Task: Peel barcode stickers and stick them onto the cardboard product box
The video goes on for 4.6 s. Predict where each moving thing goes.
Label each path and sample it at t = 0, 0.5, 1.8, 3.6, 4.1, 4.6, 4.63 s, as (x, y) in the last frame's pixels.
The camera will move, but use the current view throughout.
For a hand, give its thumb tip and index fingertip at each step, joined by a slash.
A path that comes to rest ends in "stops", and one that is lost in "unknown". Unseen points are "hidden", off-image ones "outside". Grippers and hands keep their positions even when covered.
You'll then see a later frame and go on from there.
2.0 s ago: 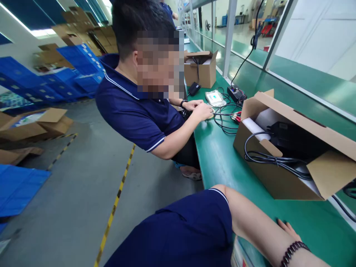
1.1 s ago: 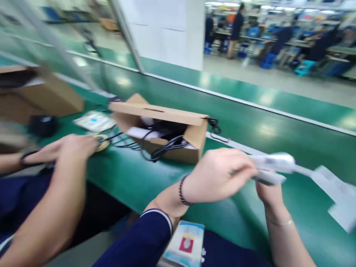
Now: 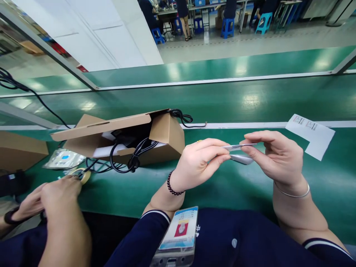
white barcode label strip: (234, 147) (234, 146) (216, 110) hidden hidden (233, 133) (234, 133)
strip of gray labels: (240, 159) (237, 156) (232, 140) (230, 152) (226, 153) (233, 148) (234, 148)
left hand: (229, 157)/(230, 157) (229, 158)/(228, 156) (221, 145)/(215, 118) unknown
right hand: (242, 149)/(245, 135) (241, 149)/(241, 139) (245, 141)/(247, 130) (237, 148)/(233, 149) (234, 151)/(232, 150) (240, 146)/(238, 148) (240, 146)/(238, 147)

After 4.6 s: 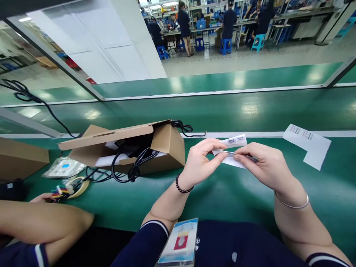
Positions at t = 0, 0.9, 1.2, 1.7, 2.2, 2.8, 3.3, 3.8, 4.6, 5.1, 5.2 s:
white barcode label strip: (231, 143) (230, 154) (230, 157) (231, 167) (236, 178) (263, 230) outside outside outside outside outside
strip of gray labels: (231, 158) (233, 164) (233, 167) (234, 183) (239, 193) (261, 250) outside outside outside outside outside
cardboard product box with foam and device: hidden hidden hidden hidden hidden outside (271, 197) (274, 205) (305, 231) (298, 222) (298, 222)
small barcode sticker: hidden hidden hidden hidden hidden hidden hidden outside (294, 176) (285, 178) (284, 178)
left hand: (227, 154)/(227, 149) (227, 158)/(228, 161) (226, 162)/(226, 164) (224, 177)/(226, 178) (218, 186)/(223, 182) (241, 220)/(251, 235) (241, 251)/outside (200, 256)/outside outside outside outside
right hand: (237, 156)/(235, 157) (237, 149)/(236, 149) (239, 154)/(236, 154) (235, 166)/(232, 159) (319, 241)/(322, 242) outside (313, 185)/(348, 150) outside (301, 184)/(298, 177) unknown

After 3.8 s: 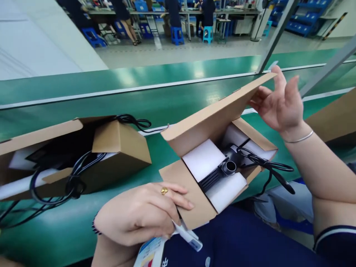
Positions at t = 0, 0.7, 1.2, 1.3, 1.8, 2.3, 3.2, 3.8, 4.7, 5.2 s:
white barcode label strip: (185, 233) (246, 224) (240, 200) (240, 200) (236, 195) (216, 167) (207, 154) (202, 153) (225, 174) (240, 177)
strip of gray labels: (188, 237) (234, 266) (240, 223) (239, 221) (239, 215) (225, 184) (205, 180) (208, 177) (243, 200) (248, 199)
cardboard product box with foam and device: (218, 159) (234, 166) (230, 163) stops
small barcode sticker: (274, 65) (234, 137) (231, 141) (230, 142) (227, 145) stops
left hand: (167, 224)/(177, 246) (230, 221)/(233, 235) (222, 203)/(223, 212) (221, 203)/(223, 212) (219, 199)/(220, 209) (201, 180)/(201, 184) (193, 172)/(194, 173) (187, 176)/(196, 169) (213, 192)/(220, 197) (222, 201)/(229, 207)
right hand: (297, 80)/(265, 71) (237, 140)/(238, 137) unknown

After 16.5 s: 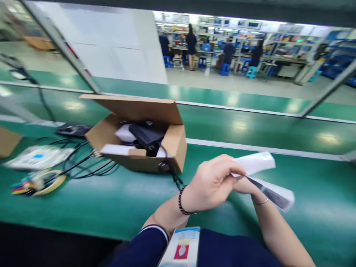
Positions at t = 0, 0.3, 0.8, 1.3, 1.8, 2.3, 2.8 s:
white barcode label strip: (253, 163) (258, 160) (259, 161) (255, 156) (273, 148) (252, 161) (250, 165)
strip of gray labels: (273, 193) (272, 188) (267, 179) (256, 172) (275, 172) (261, 183) (257, 179)
left hand: (240, 174)/(247, 177) (241, 170)/(250, 174) (244, 166)/(251, 169) (240, 163)/(244, 163) (254, 164)/(260, 150) (249, 174)/(252, 177) (251, 172)/(247, 171)

